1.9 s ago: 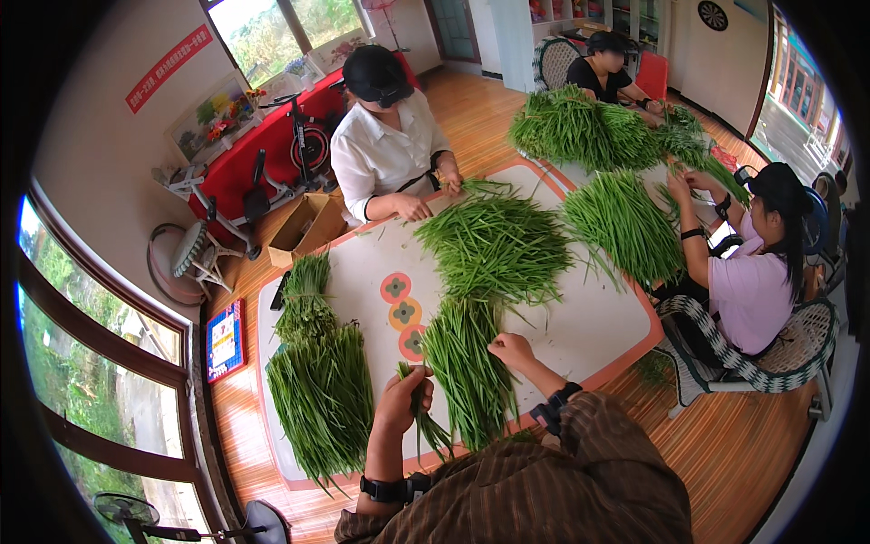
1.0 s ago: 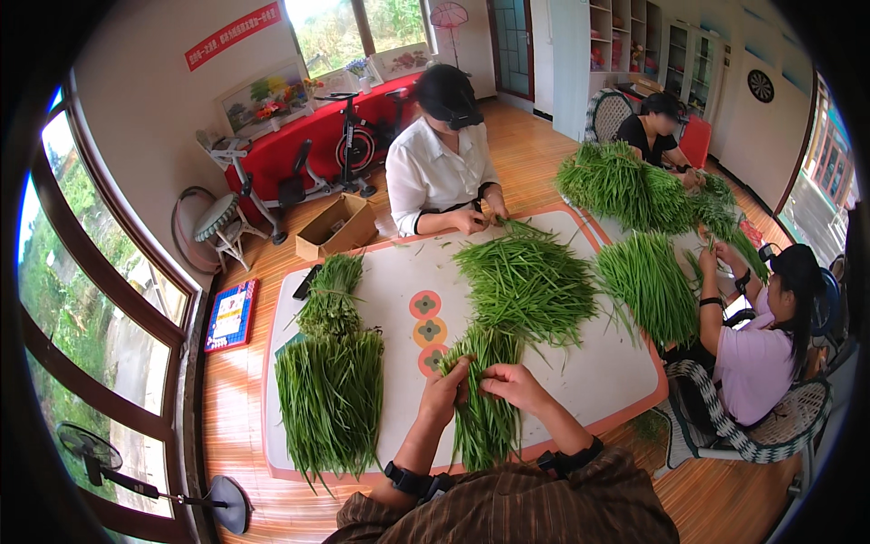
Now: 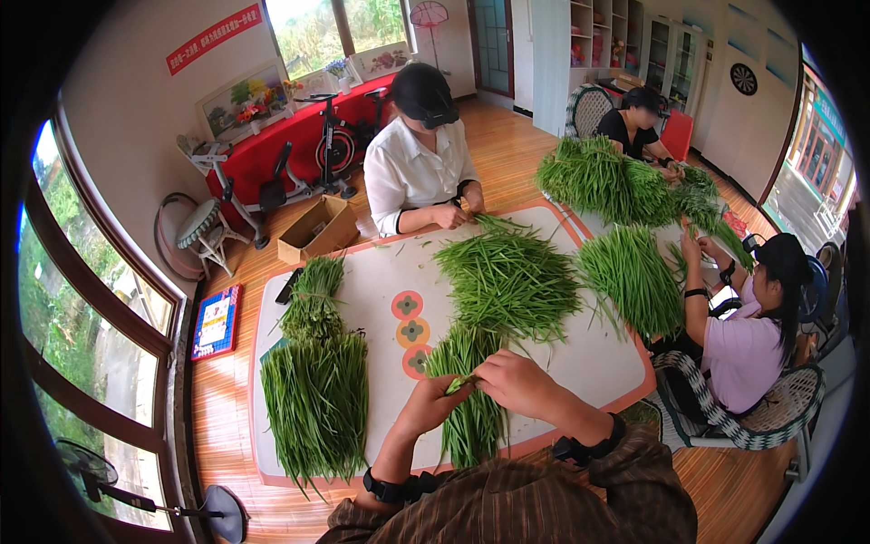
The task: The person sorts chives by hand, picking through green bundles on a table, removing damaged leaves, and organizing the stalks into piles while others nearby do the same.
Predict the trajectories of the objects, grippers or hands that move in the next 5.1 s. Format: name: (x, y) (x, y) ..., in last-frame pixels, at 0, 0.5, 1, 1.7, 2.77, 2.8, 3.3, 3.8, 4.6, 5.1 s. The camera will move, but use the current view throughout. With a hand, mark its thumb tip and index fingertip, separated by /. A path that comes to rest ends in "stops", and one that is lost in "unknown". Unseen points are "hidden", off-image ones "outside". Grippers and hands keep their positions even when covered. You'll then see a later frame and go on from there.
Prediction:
small bunch of chives: (457, 388) (444, 393) (461, 393) (427, 421) (434, 414) (436, 416) (439, 401) (442, 403) (407, 433) (393, 439)
loose pile of chives: (472, 393) (472, 393) (472, 393) (472, 393) (472, 393) (472, 393) (472, 393) (472, 393) (469, 394) (445, 397)
left hand: (467, 388)/(469, 383) (456, 371)/(463, 376) (474, 386)/(471, 387) (441, 387)/(450, 388) (444, 385)/(449, 389) (447, 385)/(451, 392) (450, 396)/(444, 397) (457, 395)/(453, 397) (410, 399)/(416, 406) (390, 405)/(398, 410)
right hand: (482, 385)/(480, 377) (488, 372)/(483, 371) (487, 390)/(490, 387) (524, 451)/(527, 447) (457, 394)/(454, 398) (457, 394)/(454, 398) (460, 387)/(464, 386) (470, 382)/(471, 385) (487, 356)/(499, 367) (453, 370)/(462, 362)

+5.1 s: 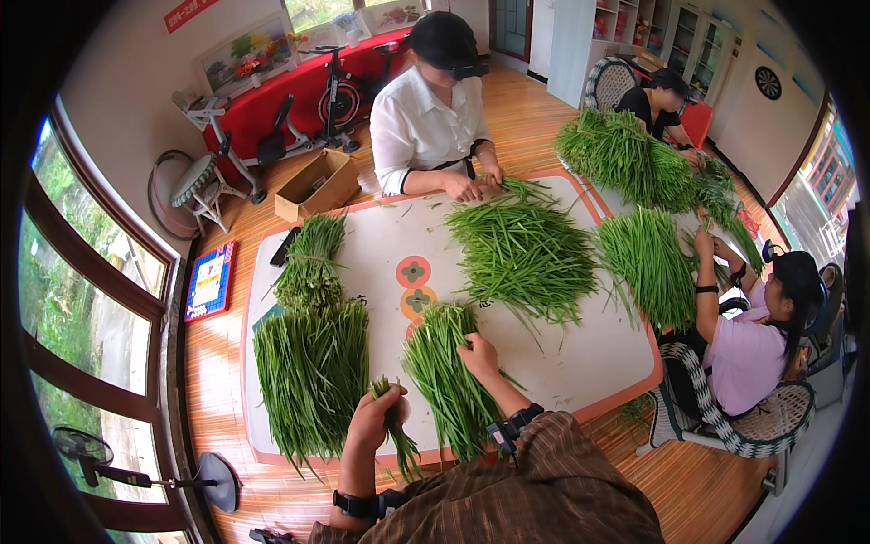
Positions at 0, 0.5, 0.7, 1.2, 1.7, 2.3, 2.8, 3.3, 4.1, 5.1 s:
small bunch of chives: (396, 426) (419, 408) (422, 403) (428, 392) (422, 396) (430, 396) (444, 402) (453, 402) (430, 408) (432, 394)
left hand: (394, 389)/(402, 393) (420, 371)/(429, 376) (423, 368)/(433, 373) (430, 362)/(438, 354) (421, 363)/(431, 357) (440, 375)/(449, 379) (456, 383)/(461, 391) (472, 391)/(475, 394) (448, 375)/(456, 382) (433, 359)/(445, 355)
right hand: (458, 345)/(468, 337) (492, 353)/(491, 360) (495, 354)/(495, 362) (470, 364)/(463, 372) (444, 389)/(442, 399) (463, 371)/(458, 355) (471, 382)/(469, 382) (509, 420)/(514, 408) (520, 438)/(517, 430) (490, 393)/(486, 395)

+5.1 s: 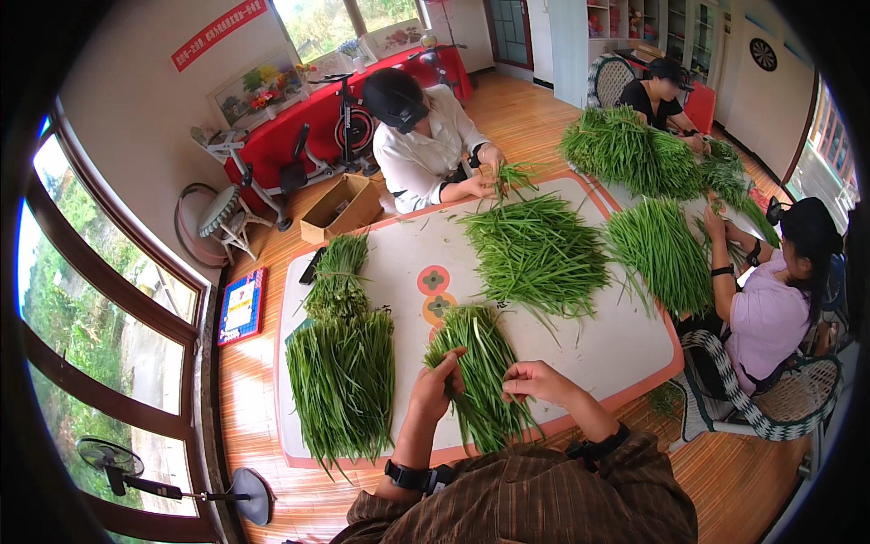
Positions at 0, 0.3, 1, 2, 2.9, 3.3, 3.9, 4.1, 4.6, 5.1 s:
small bunch of chives: (453, 388) (459, 389) (403, 406) (432, 396) (435, 398) (457, 390) (414, 391) (421, 395) (449, 395) (452, 396)
left hand: (451, 354)/(463, 351) (449, 351)/(462, 351) (392, 360)/(401, 363) (412, 355)/(420, 358) (428, 356)/(435, 351) (456, 353)/(464, 346) (401, 355)/(413, 358) (411, 357)/(421, 359) (452, 364)/(452, 351) (455, 360)/(467, 359)
right hand: (507, 384)/(505, 387) (494, 400)/(492, 402) (512, 361)/(518, 361) (516, 380)/(513, 382) (524, 361)/(527, 367) (493, 377)/(492, 376) (522, 353)/(530, 348) (519, 352)/(528, 349) (508, 364)/(506, 361) (511, 371)/(506, 372)

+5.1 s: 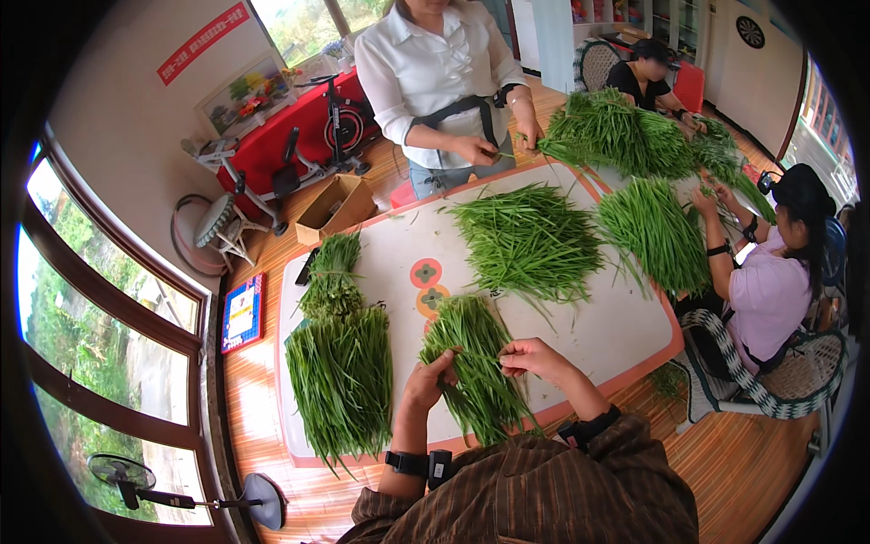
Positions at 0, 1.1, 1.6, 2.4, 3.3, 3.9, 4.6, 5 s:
small bunch of chives: (447, 388) (422, 400) (407, 424) (440, 380) (399, 397) (391, 414) (441, 382) (446, 371)
left hand: (447, 351)/(460, 349) (410, 367)/(421, 374) (396, 382)/(406, 388) (428, 340)/(438, 341) (383, 361)/(393, 360) (375, 372)/(385, 372) (441, 349)/(448, 342) (445, 337)/(453, 338)
right hand: (504, 359)/(500, 360) (499, 332)/(505, 332) (487, 318)/(494, 318) (486, 354)/(487, 358) (495, 332)/(501, 333) (488, 322)/(493, 325) (499, 317)/(494, 320) (461, 349)/(458, 356)

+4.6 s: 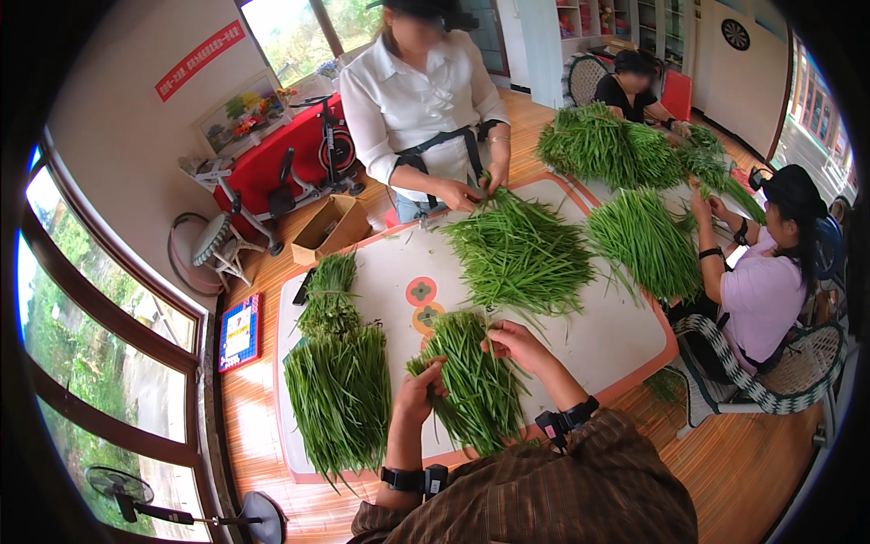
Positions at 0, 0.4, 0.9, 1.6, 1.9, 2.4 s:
small bunch of chives: (439, 396) (443, 384) (452, 383) (391, 404) (384, 408) (376, 402)
left hand: (438, 363)/(444, 357) (441, 352)/(449, 352) (459, 367)/(457, 371) (360, 362)/(372, 364) (344, 367)/(354, 369) (332, 366)/(340, 364)
right hand: (493, 331)/(489, 334) (457, 363)/(455, 369) (468, 364)/(467, 358) (538, 408)/(539, 404) (525, 411)/(532, 407) (443, 387)/(450, 397)

